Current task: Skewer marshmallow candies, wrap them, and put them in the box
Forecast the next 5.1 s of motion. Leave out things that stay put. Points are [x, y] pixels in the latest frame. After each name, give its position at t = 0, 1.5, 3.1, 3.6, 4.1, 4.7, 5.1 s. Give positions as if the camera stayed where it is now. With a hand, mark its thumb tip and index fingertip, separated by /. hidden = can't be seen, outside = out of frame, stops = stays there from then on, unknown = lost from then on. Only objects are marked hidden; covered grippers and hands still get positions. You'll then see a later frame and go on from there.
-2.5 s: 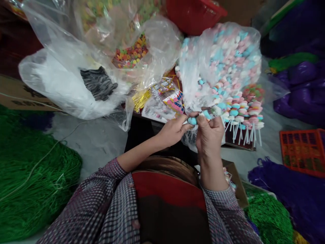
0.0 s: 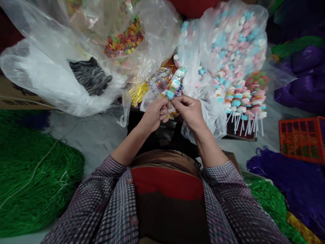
gold twist tie: [170, 102] [189, 96] hidden hidden hidden hidden hidden
clear printed candy wrapper: hidden hidden hidden [172, 84] [185, 100] [193, 109] [197, 108]
left hand: [167, 95]/[168, 106] [177, 85]/[182, 112] [169, 83]/[168, 80] [171, 80]/[171, 84] [187, 98]/[182, 92] [189, 97]/[180, 107] [187, 98]/[176, 104]
right hand: [171, 99]/[171, 105] [190, 93]/[184, 98] [231, 168]/[234, 175] [234, 146]/[229, 143] [200, 99]/[193, 103] [212, 105]/[203, 116] [232, 107]/[212, 106]

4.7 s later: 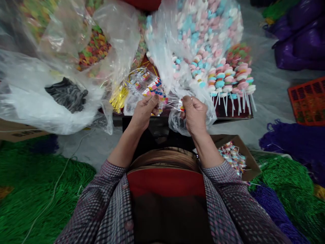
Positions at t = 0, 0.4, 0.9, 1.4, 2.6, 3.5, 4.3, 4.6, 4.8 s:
clear printed candy wrapper: [170, 103] [172, 101] [173, 102] [173, 108] [155, 98] [165, 104] [163, 106] [163, 105] [160, 102]
pink marshmallow skewer: [242, 76] [242, 76] [242, 76] [242, 76] [213, 88] [184, 107] [178, 112] stops
left hand: [161, 93]/[157, 104] [159, 94]/[153, 102] [159, 94]/[153, 103] [164, 100]/[158, 107] [147, 88]/[146, 101] [154, 90]/[149, 97] [155, 87]/[151, 96] [138, 83]/[166, 84] [158, 89]/[168, 82]
right hand: [185, 94]/[183, 107] [201, 92]/[187, 95] [196, 107]/[188, 100] [171, 115]/[173, 119] [222, 104]/[217, 103] [204, 113]/[200, 115] [198, 118]/[194, 120] [195, 121]/[190, 119] [189, 124]/[186, 122]

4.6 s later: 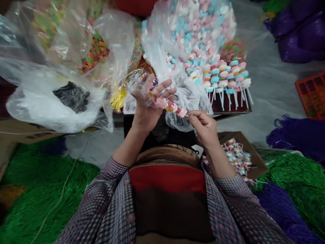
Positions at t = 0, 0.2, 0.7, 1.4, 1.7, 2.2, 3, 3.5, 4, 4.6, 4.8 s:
clear printed candy wrapper: [155, 100] [150, 95] [146, 87] [141, 89] [144, 87] [143, 75] [164, 82] [140, 87] [141, 93] [141, 85] [139, 85]
pink marshmallow skewer: [171, 106] [169, 106] [159, 101] [159, 99] [161, 101] [157, 89] [171, 93] [145, 91] [142, 94] [142, 86] [140, 86]
left hand: [129, 80]/[157, 80] [145, 83]/[157, 78] [163, 86]/[163, 97] [132, 78]/[147, 75] [136, 75]/[154, 78] [149, 73]/[159, 79] [179, 74]/[177, 89] [164, 93]/[162, 99] [145, 87]/[152, 92] [157, 103]/[156, 109] [161, 106]/[157, 114]
right hand: [189, 116]/[186, 115] [184, 118]/[181, 118] [176, 115]/[172, 121] [179, 117]/[176, 112] [182, 116]/[175, 125] [177, 109]/[169, 114] [186, 108]/[177, 116] [167, 111]/[161, 119] [158, 112]/[156, 117] [158, 110]/[155, 108] [157, 111]/[153, 101]

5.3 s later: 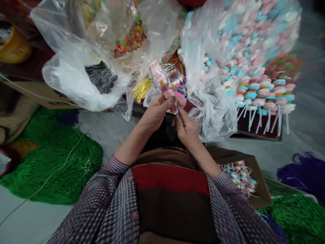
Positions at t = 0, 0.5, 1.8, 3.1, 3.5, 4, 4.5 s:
clear printed candy wrapper: [162, 83] [163, 83] [140, 77] [164, 79] [174, 83] [178, 83] [169, 74]
pink marshmallow skewer: [163, 84] [163, 83] [140, 79] [164, 79] [174, 83] [178, 83] [169, 76]
gold twist tie: hidden hidden [172, 92] [161, 97] [164, 104] [169, 104] [165, 97]
left hand: [175, 91]/[177, 92] [179, 107]/[175, 117] [147, 87]/[147, 97] [160, 93]/[159, 102] [163, 101]/[161, 112] [167, 100]/[166, 113] [165, 96]/[170, 91]
right hand: [177, 117]/[171, 104] [191, 104]/[185, 105] [170, 91]/[172, 94] [162, 97]/[162, 102] [161, 103]/[165, 106] [166, 102]/[169, 104] [164, 97]/[167, 102]

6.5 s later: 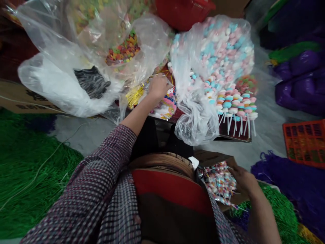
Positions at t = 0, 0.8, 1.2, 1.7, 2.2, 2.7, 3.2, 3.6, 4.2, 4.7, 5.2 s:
clear printed candy wrapper: hidden [176, 100] [174, 108] [180, 110] [179, 111] [180, 115] [178, 107] [178, 108] [169, 109] [166, 106] [169, 110]
blue and multicolor marshmallow skewer: hidden hidden hidden hidden hidden hidden hidden hidden [224, 93] [197, 109] [193, 117]
left hand: [168, 86]/[167, 84] [168, 91]/[163, 102] [174, 106]/[166, 107] [177, 114]/[171, 115] [174, 110]/[168, 115] [177, 113]/[173, 117] [171, 104]/[170, 108] [173, 105]/[172, 108] [164, 101]/[159, 104] [160, 103]/[159, 106] [164, 108]/[162, 110]

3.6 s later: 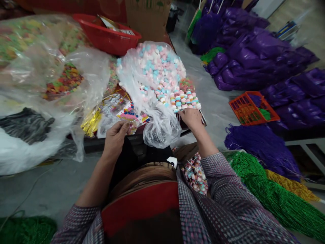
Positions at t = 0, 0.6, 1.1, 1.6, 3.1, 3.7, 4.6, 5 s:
clear printed candy wrapper: [136, 123] [128, 126] [124, 124] [129, 127] [111, 102] [108, 113] [110, 111] [117, 117]
blue and multicolor marshmallow skewer: hidden [169, 99] [152, 118] [155, 124] [132, 121] [127, 125] [121, 119] [122, 121]
left hand: [129, 122]/[131, 124] [117, 122]/[118, 124] [115, 125]/[119, 126] [121, 127]/[123, 129] [126, 119]/[133, 115] [110, 108]/[124, 105] [103, 114]/[122, 110] [114, 108]/[127, 111]
right hand: [179, 112]/[183, 114] [177, 115]/[175, 116] [169, 126]/[167, 128] [175, 126]/[173, 125] [147, 138]/[145, 140] [145, 141]/[144, 144] [139, 140]/[139, 142] [140, 139]/[138, 142]

